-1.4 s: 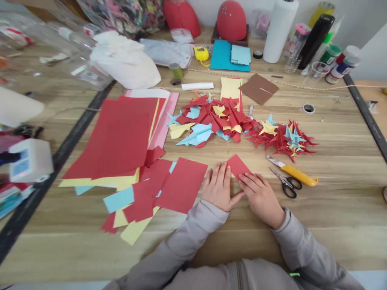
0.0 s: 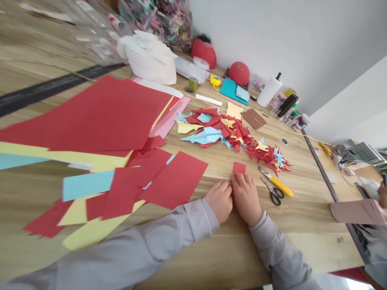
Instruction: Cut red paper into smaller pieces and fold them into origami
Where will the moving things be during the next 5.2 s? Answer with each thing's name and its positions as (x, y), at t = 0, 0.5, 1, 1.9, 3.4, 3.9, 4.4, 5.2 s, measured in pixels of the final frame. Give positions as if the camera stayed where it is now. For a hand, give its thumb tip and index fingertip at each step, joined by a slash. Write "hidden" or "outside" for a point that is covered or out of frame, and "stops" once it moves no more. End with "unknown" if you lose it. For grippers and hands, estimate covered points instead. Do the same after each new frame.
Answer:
small red origami paper: (238, 171) (235, 184) (237, 174) (237, 181) (227, 180) (228, 179) (229, 182) (229, 190)
left hand: (234, 197)/(234, 194) (234, 198)/(232, 199) (234, 195)/(232, 196) (231, 183)/(230, 181) (228, 183)/(228, 171) (228, 182)/(228, 171) (228, 181)/(229, 170) (226, 173)/(227, 170)
right hand: (234, 185)/(231, 175) (238, 170)/(236, 166) (236, 175)/(234, 167) (249, 173)/(246, 170) (237, 193)/(232, 186) (236, 186)/(231, 179) (231, 171)/(229, 167) (234, 179)/(229, 170)

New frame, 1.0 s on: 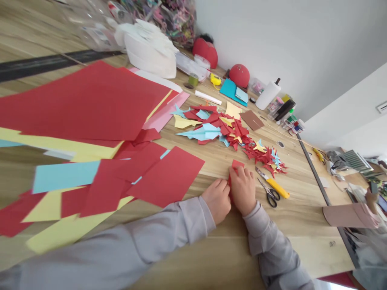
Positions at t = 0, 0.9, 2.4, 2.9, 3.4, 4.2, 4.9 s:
small red origami paper: (234, 174) (234, 181) (223, 180) (224, 179) (226, 182) (224, 191) (224, 191)
left hand: (230, 196)/(228, 197) (228, 183)/(226, 181) (225, 183)/(224, 171) (224, 182)/(225, 171) (224, 181)/(225, 170) (223, 172)/(224, 170) (224, 168)/(225, 163)
right hand: (233, 175)/(231, 167) (246, 174)/(242, 171) (233, 193)/(228, 187) (233, 187)/(227, 179) (228, 171)/(226, 167) (231, 179)/(225, 169) (235, 200)/(228, 188)

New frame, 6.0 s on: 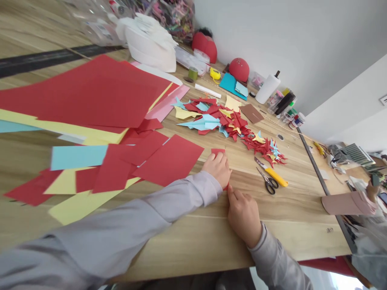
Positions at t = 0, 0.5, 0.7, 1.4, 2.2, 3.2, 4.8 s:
small red origami paper: (224, 173) (225, 182) (224, 183) (222, 180) (226, 170) (229, 170) (233, 159)
left hand: (230, 169)/(226, 160) (230, 166)/(226, 153) (230, 167)/(224, 154) (229, 159)/(225, 151) (219, 150)/(223, 147) (219, 151)/(224, 150) (226, 140)/(219, 144)
right hand: (234, 201)/(227, 187) (234, 201)/(227, 188) (233, 201)/(227, 188) (233, 200)/(227, 184) (229, 181)/(231, 171) (231, 184)/(234, 173) (242, 169)/(237, 177)

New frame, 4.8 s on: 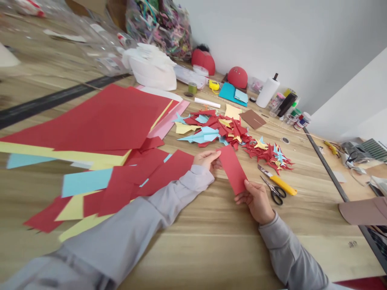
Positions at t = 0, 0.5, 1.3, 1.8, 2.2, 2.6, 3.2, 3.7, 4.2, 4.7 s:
small red origami paper: (233, 170) (240, 165) (242, 176) (241, 178) (241, 178) (243, 164) (241, 178) (241, 167) (241, 175) (242, 170)
left hand: (225, 151)/(219, 155) (226, 158)/(220, 153) (236, 177)/(236, 180) (239, 183)/(239, 182) (236, 179)/(236, 181) (223, 163)/(225, 163) (239, 178)/(241, 180) (228, 166)/(231, 168) (236, 173)/(236, 175) (230, 170)/(230, 170)
right hand: (243, 180)/(239, 189) (246, 179)/(246, 177) (244, 181)/(243, 178) (241, 184)/(236, 185) (248, 184)/(240, 183) (260, 177)/(255, 177) (244, 184)/(238, 182) (259, 175)/(255, 175) (248, 180)/(243, 180) (256, 176)/(251, 176)

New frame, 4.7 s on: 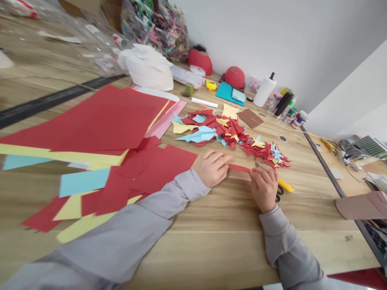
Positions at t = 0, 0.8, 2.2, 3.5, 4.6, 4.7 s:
small red origami paper: (239, 168) (238, 164) (238, 166) (241, 174) (237, 181) (238, 181)
left hand: (227, 168)/(227, 169) (221, 160)/(223, 157) (229, 165)/(233, 166) (242, 185)/(240, 165) (233, 174)/(237, 168) (232, 173)/(236, 165)
right hand: (253, 174)/(248, 173) (255, 172)/(251, 173) (248, 174)/(246, 170) (244, 176)/(242, 177) (249, 173)/(248, 168) (249, 173)/(248, 168)

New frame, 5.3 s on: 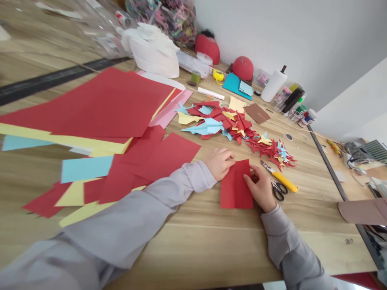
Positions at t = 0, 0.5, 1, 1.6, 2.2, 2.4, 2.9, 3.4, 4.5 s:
right hand: (245, 175)/(246, 166) (247, 170)/(245, 157) (245, 170)/(242, 159) (244, 168)/(242, 159) (246, 171)/(235, 168) (246, 172)/(234, 170) stops

